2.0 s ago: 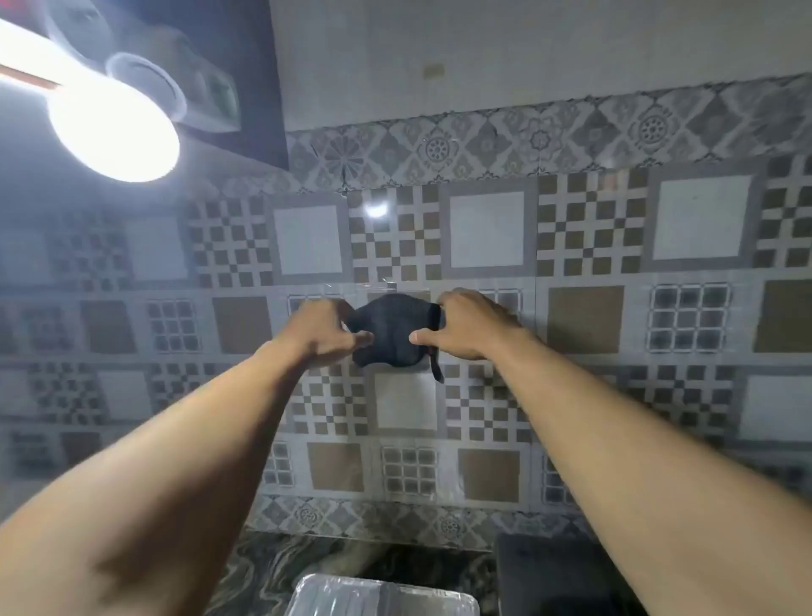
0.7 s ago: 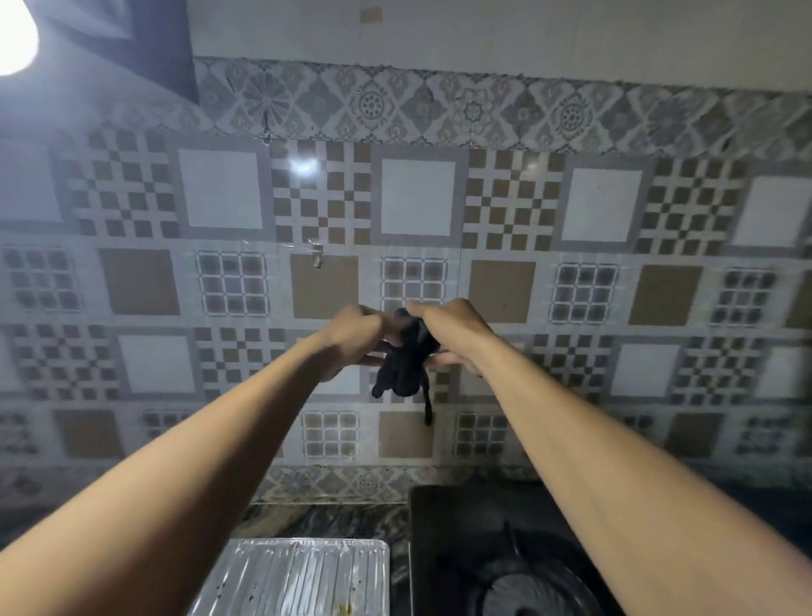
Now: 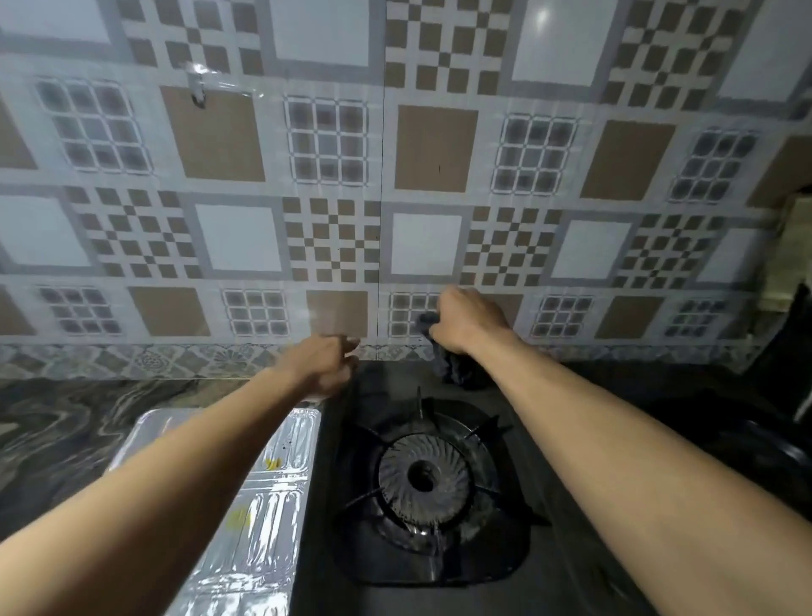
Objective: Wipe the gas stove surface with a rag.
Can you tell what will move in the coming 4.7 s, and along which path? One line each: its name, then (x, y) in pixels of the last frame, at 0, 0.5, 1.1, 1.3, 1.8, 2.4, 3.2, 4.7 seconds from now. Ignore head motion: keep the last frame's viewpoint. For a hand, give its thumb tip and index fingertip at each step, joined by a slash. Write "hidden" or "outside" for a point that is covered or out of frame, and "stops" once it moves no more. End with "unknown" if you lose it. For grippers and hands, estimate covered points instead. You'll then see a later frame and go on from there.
black rag with a hanging loop: (453, 357) (418, 387) (386, 380) (415, 378) (397, 383) (394, 378) (470, 375) (587, 420)
left hand: (357, 357)/(358, 338) (345, 393)/(343, 356) (341, 394)/(334, 356) (343, 395)/(338, 356) (336, 389)/(336, 356) (331, 389)/(330, 356) (421, 388)/(409, 362) (422, 384)/(413, 370)
right hand: (443, 326)/(447, 328) (387, 372)/(413, 359) (356, 379)/(356, 357) (393, 382)/(386, 362) (372, 386)/(367, 370) (365, 376)/(367, 357) (437, 366)/(453, 344) (568, 419)/(567, 390)

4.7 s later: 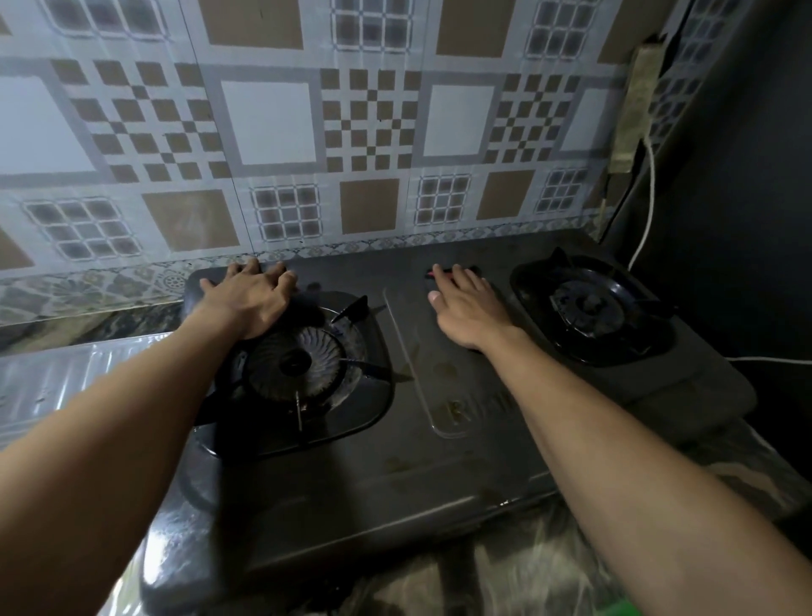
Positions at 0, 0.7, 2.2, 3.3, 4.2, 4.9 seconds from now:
black rag with a hanging loop: (455, 287) (500, 310) (506, 355) (477, 290) (514, 235) (579, 230)
left hand: (289, 276)/(284, 265) (291, 277)/(288, 270) (291, 276)/(289, 274) (427, 286)/(416, 257) (443, 284)/(429, 254) (446, 284)/(432, 253)
right hand: (437, 289)/(439, 263) (487, 313)/(492, 288) (491, 357)/(495, 324) (463, 291)/(465, 267) (489, 232)/(520, 221) (540, 238)/(586, 232)

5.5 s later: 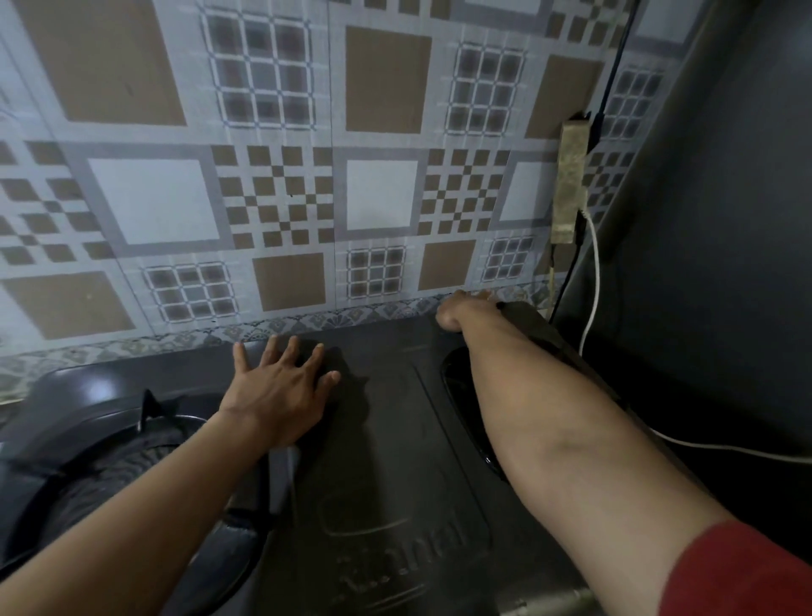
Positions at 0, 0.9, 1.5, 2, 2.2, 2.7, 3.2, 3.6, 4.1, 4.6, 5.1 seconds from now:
black rag with a hanging loop: (476, 304) (365, 373) (392, 417) (351, 478) (353, 476) (398, 518) (396, 550) (484, 542) (645, 488) (652, 488) (524, 554)
left hand: (335, 374)/(323, 338) (285, 381)/(286, 350) (304, 389)/(288, 349) (305, 388)/(286, 352) (291, 441)/(266, 383) (270, 473)/(251, 410) (302, 516)/(309, 452) (308, 523)/(316, 451) (309, 524)/(316, 454) (315, 526)/(318, 452) (283, 560)/(299, 477)
right hand: (445, 319)/(465, 291) (341, 390)/(337, 355) (365, 434)/(365, 393) (325, 509)/(322, 451) (328, 504)/(334, 444) (373, 551)/(382, 481) (354, 590)/(361, 512) (466, 574)/(465, 503) (627, 495)/(629, 455) (633, 492)/(633, 456) (488, 571)/(499, 507)

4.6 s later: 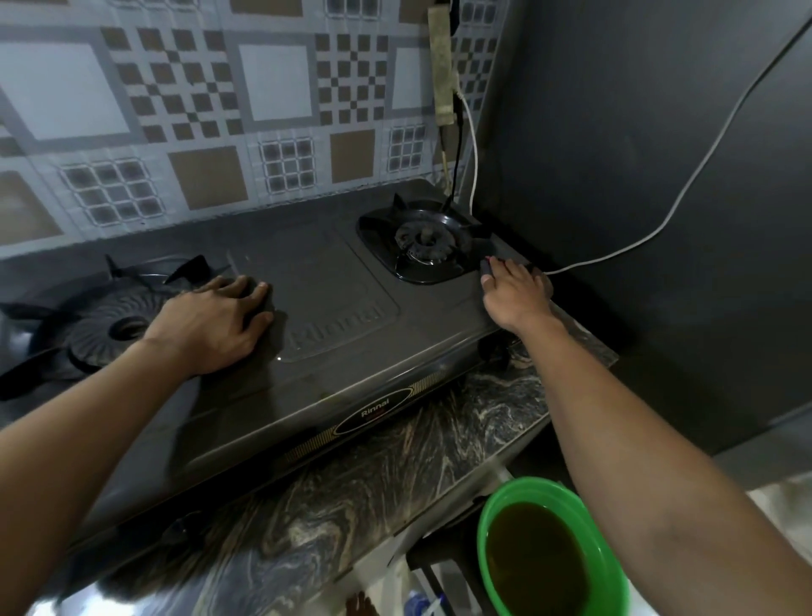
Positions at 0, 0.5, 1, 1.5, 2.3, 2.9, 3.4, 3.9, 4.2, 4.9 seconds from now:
black rag with a hanging loop: (504, 272) (418, 310) (280, 353) (244, 382) (55, 474) (120, 445) (172, 442) outside (140, 443) (8, 443)
left hand: (271, 311)/(265, 282) (252, 323)/(252, 286) (160, 344)/(163, 297) (129, 367)/(139, 312) (39, 392)/(44, 334) (36, 395)/(44, 337) (36, 394)/(45, 332) (22, 387)/(47, 336) (31, 393)/(43, 336) outside
right hand: (490, 273)/(494, 258) (395, 319)/(401, 292) (252, 377)/(256, 336) (222, 408)/(221, 363) (25, 524)/(21, 463) (86, 494)/(97, 436) (168, 487)/(150, 436) outside (124, 476)/(125, 425) (47, 388)/outside

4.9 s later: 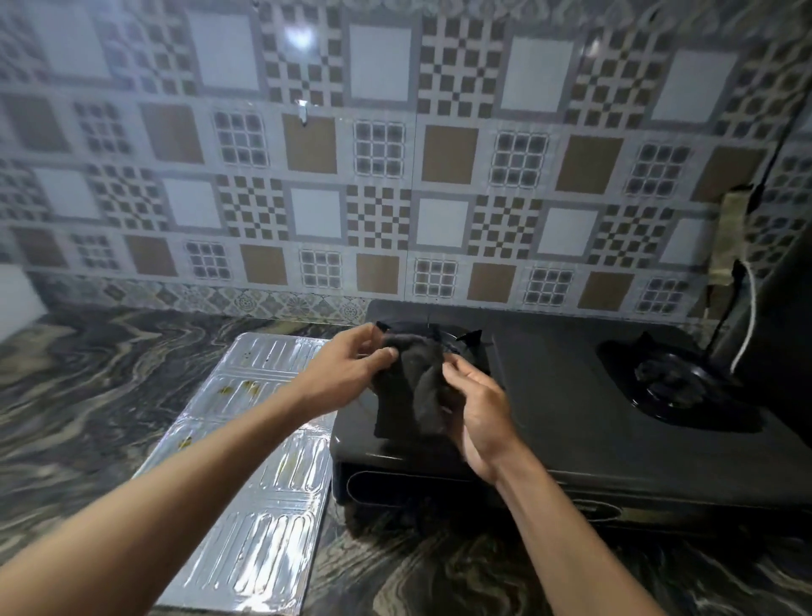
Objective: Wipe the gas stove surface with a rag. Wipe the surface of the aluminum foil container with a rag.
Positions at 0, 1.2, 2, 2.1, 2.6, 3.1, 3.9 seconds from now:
black rag with a hanging loop: (411, 385) (264, 325) (257, 311) (267, 311) (259, 343) (256, 355) (268, 347)
left hand: (401, 355)/(385, 358) (254, 314)/(256, 308) (234, 293)/(246, 298) (233, 309)/(242, 310) (225, 356)/(240, 329) (224, 359)/(239, 331) (222, 364)/(239, 331)
right hand: (437, 366)/(418, 357) (268, 279)/(272, 299) (258, 300)/(260, 291) (268, 304)/(271, 295) (249, 344)/(261, 339) (251, 360)/(255, 348) (257, 349)/(266, 337)

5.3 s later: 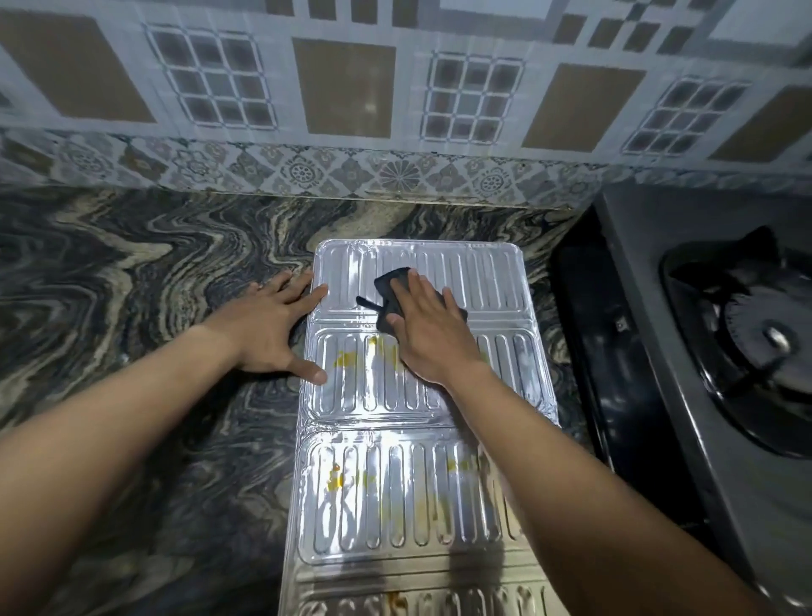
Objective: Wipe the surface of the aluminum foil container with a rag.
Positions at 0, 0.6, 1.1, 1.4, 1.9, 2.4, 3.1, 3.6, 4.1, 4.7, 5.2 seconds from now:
black rag with a hanging loop: (409, 302) (484, 319) (455, 337) (368, 355) (439, 347) (403, 353) (454, 358) (493, 355) (476, 348) (500, 403) (502, 414)
left hand: (327, 380)/(327, 281) (332, 379)/(330, 281) (323, 427)/(324, 305) (325, 429)/(324, 304) (324, 430)/(324, 304) (322, 428)/(320, 305) (323, 427)/(320, 304) (322, 427)/(330, 353) (326, 436)/(323, 351) (328, 431)/(327, 347) (330, 430)/(328, 346)
right hand: (397, 312)/(401, 276) (467, 328)/(485, 295) (438, 347)/(453, 307) (365, 389)/(339, 328) (436, 376)/(425, 316) (407, 380)/(386, 323) (449, 371)/(445, 326) (483, 370)/(484, 327) (503, 362)/(470, 323) (503, 434)/(501, 381) (500, 442)/(498, 381)

